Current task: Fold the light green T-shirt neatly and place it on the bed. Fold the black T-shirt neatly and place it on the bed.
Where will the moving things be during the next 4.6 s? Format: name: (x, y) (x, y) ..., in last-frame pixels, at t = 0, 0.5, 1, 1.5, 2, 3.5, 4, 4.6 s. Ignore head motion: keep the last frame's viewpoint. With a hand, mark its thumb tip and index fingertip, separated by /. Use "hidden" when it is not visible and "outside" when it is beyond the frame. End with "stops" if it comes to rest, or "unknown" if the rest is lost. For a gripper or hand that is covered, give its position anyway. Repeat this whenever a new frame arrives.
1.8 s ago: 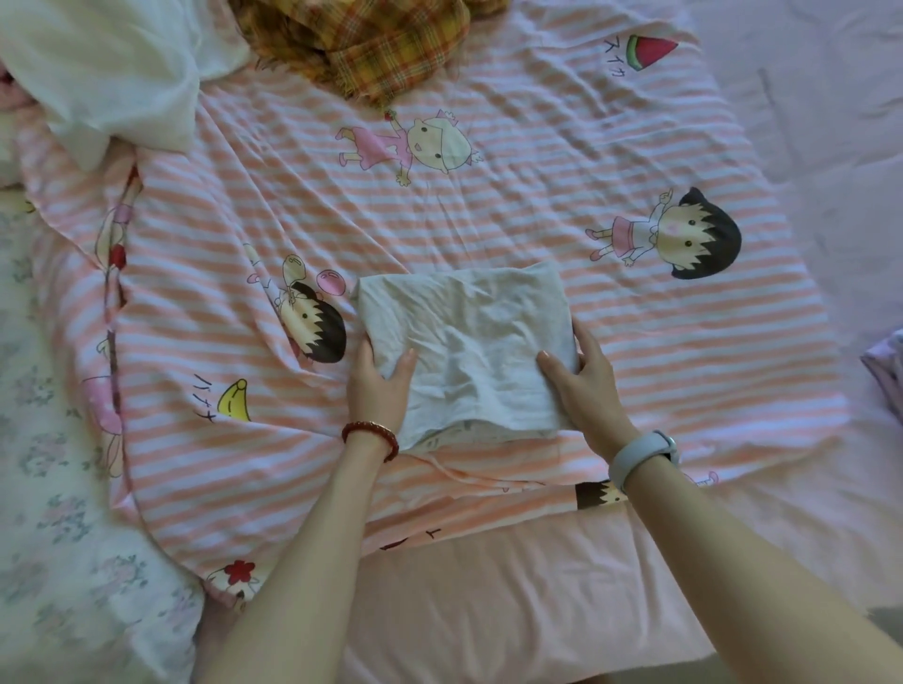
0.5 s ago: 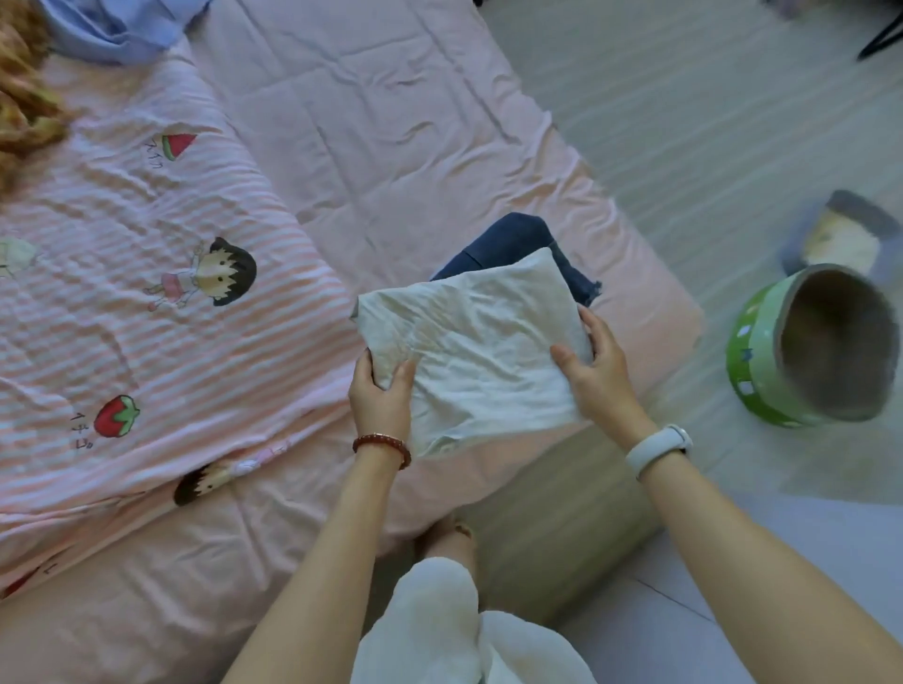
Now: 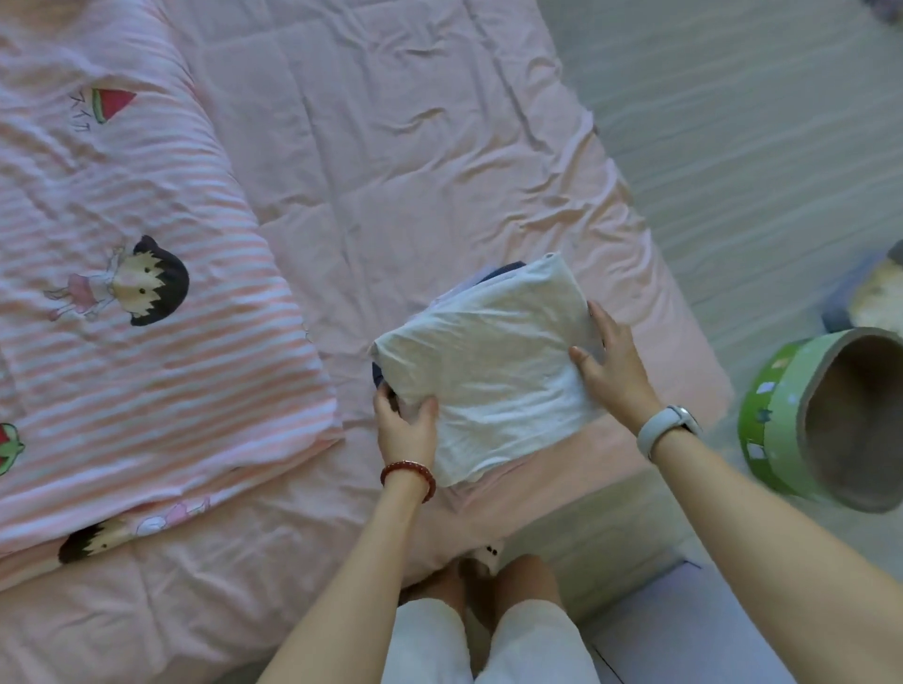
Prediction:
light green T-shirt: (487, 369) (496, 354) (499, 356) (455, 357) stops
left hand: (428, 396)/(395, 372) (478, 357)/(444, 320) (478, 356)/(446, 313) (115, 503)/(84, 455) unknown
right hand: (573, 348)/(588, 301) (517, 323)/(502, 285) (520, 321)/(504, 282) (344, 345)/(326, 333) outside outside outside outside

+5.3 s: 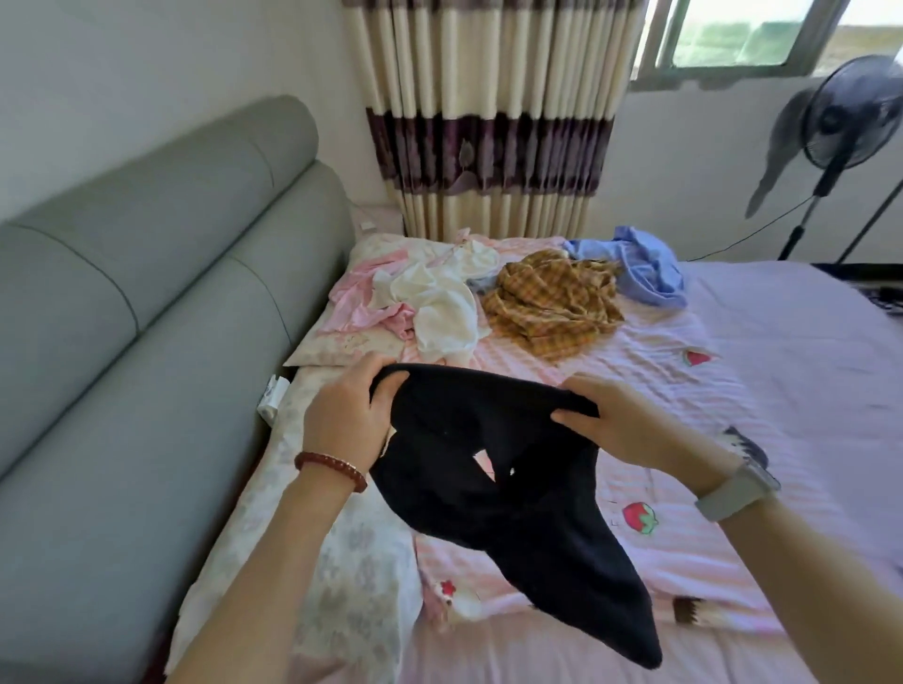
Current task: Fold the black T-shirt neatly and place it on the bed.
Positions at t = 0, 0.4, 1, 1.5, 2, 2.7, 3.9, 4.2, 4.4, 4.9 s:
black collared T-shirt: (515, 494) (526, 537) (498, 522) (555, 525) (554, 593) (566, 481) (542, 487) (544, 482) (552, 482) (545, 503)
left hand: (400, 366)/(399, 366) (460, 435)/(473, 430) (449, 472)/(456, 463) (425, 431)/(446, 430) (486, 439)/(486, 466) (527, 472)/(514, 469) (467, 538)/(459, 547) (468, 528)/(476, 536) (479, 521)/(480, 530) (461, 574)/(449, 562)
right hand: (544, 409)/(547, 409) (638, 475)/(623, 453) (645, 425)/(618, 408) (727, 468)/(706, 460) (762, 546)/(750, 529) (633, 471)/(626, 464) (609, 566)/(620, 571) (611, 554)/(616, 565) (650, 541)/(657, 541) (644, 602)/(648, 590)

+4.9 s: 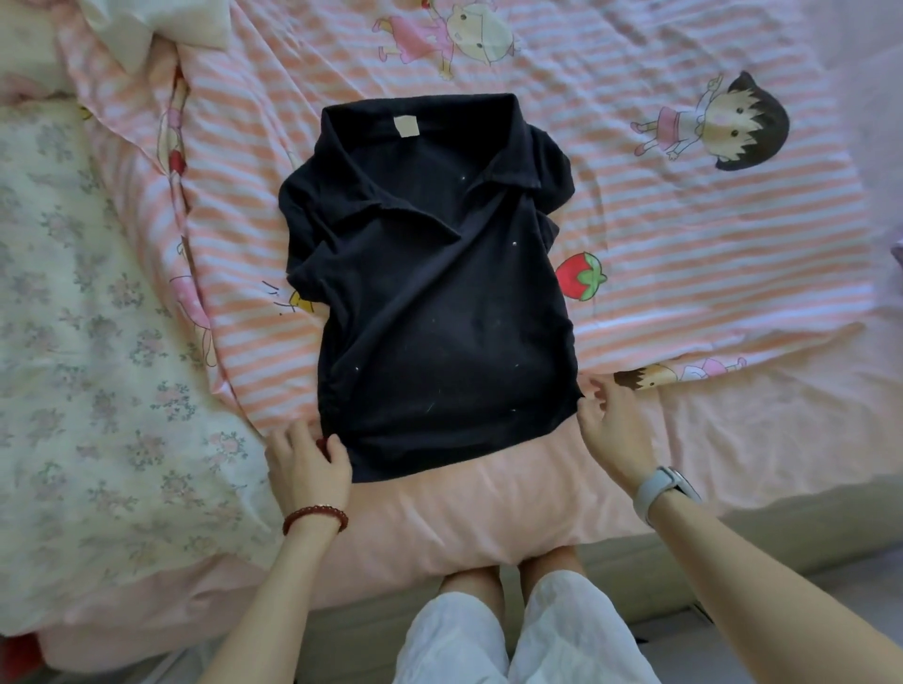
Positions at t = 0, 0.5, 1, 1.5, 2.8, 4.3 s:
black collared T-shirt: (440, 296) (432, 284) (449, 283) (473, 278) (441, 282) (447, 278)
left hand: (329, 441)/(311, 426) (468, 349)/(461, 317) (480, 269)/(468, 245) (519, 112)/(492, 110) (331, 215)/(356, 196) (308, 212)/(300, 219)
right hand: (582, 399)/(587, 377) (552, 369)/(536, 353) (556, 187)/(550, 186) (588, 132)/(606, 137) (479, 143)/(473, 142) (366, 294)/(339, 252)

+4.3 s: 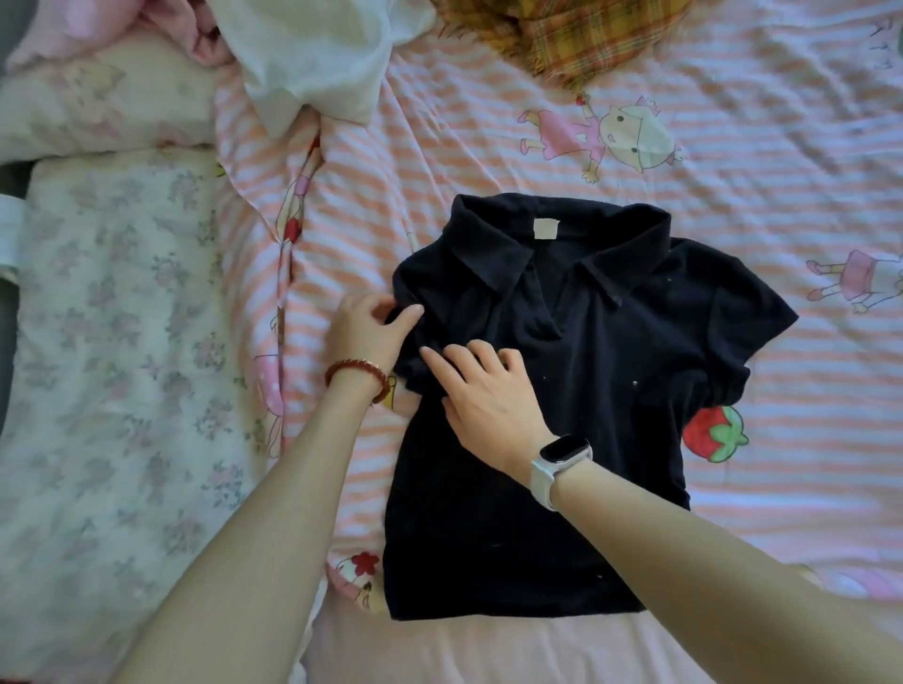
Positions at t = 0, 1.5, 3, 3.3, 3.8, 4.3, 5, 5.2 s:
black collared T-shirt: (550, 402) (546, 392) (535, 527) (534, 526) (601, 418) (575, 407) (578, 394) (577, 402)
left hand: (412, 302)/(400, 305) (488, 218)/(483, 193) (457, 455)/(447, 395) (444, 431)/(430, 438) (487, 308)/(476, 307) (550, 450)/(526, 380) (580, 461)/(576, 422) (581, 508)/(593, 467)
right hand: (455, 404)/(436, 352) (644, 213)/(654, 209) (671, 472)/(673, 415) (667, 459)/(670, 455) (781, 328)/(788, 318) (711, 410)/(724, 363) (713, 428)/(716, 436) (728, 427)/(742, 420)

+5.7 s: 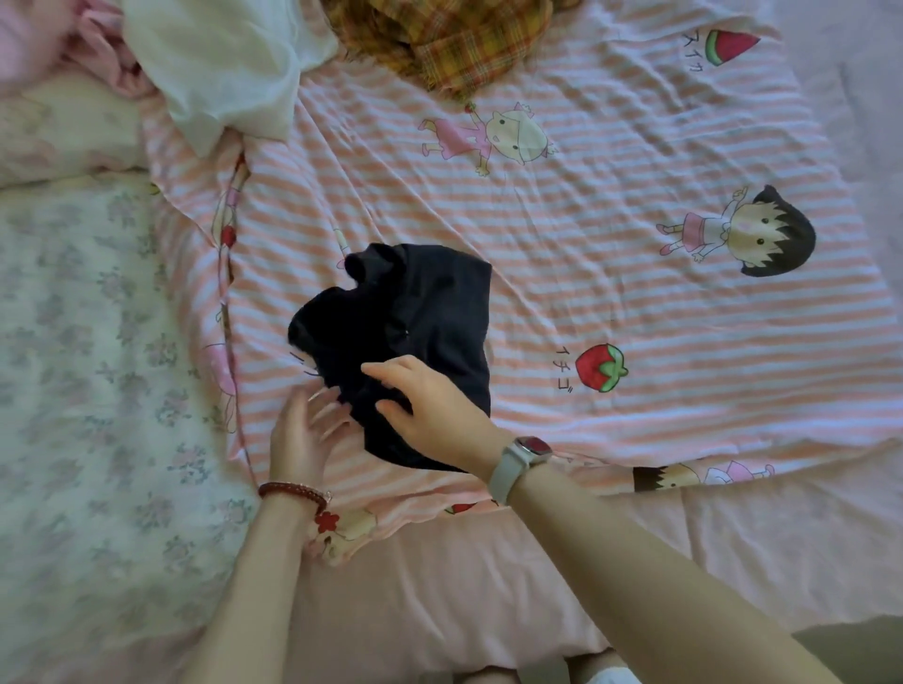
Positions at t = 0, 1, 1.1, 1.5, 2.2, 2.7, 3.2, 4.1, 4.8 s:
black collared T-shirt: (409, 331) (383, 369) (382, 372) (382, 378) (389, 379) (390, 371) (407, 370) (421, 359) (428, 379)
left hand: (307, 381)/(334, 376) (315, 381)/(325, 400) (313, 397)/(322, 404) (331, 372)/(323, 366) (333, 409)/(348, 368) (365, 381)/(369, 391) (376, 356)/(344, 343) (419, 372)/(421, 352) (391, 361)/(383, 347)
right hand: (382, 396)/(362, 359) (398, 377)/(371, 355) (400, 368)/(371, 353) (366, 293)/(349, 264) (350, 285)/(340, 287) (400, 295)/(390, 289) (382, 308)/(360, 283) (428, 301)/(384, 255) (462, 309)/(459, 289)

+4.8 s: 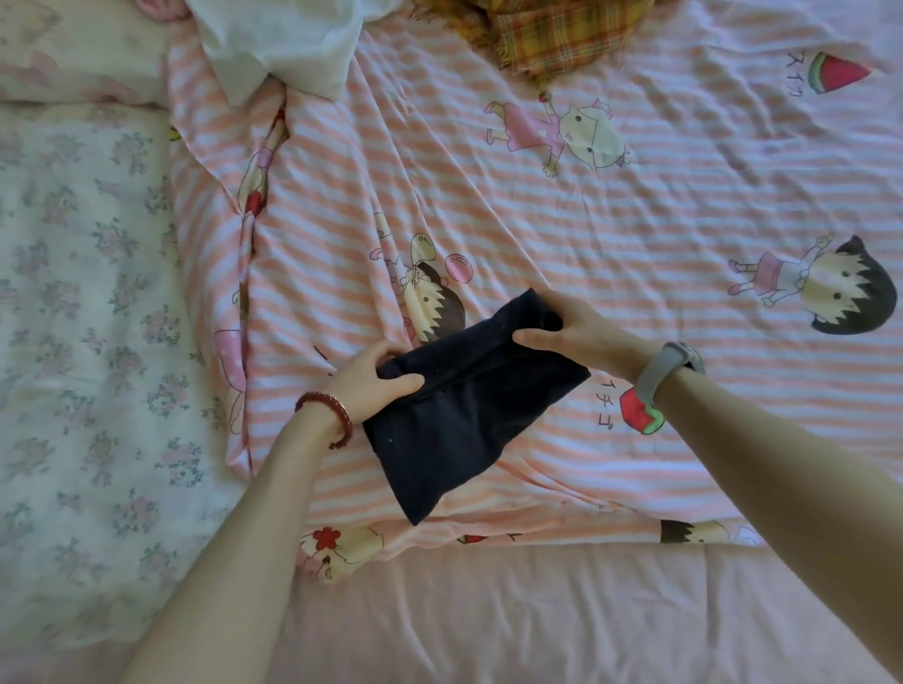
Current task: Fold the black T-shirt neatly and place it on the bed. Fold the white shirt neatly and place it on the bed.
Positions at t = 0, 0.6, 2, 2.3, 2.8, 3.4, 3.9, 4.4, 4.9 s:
black collared T-shirt: (466, 402) (472, 430) outside outside outside outside outside outside hidden
left hand: (422, 373)/(415, 356) (410, 398)/(401, 389) outside outside outside outside outside outside outside
right hand: (512, 327)/(508, 302) (560, 350)/(561, 335) outside outside outside outside outside outside outside

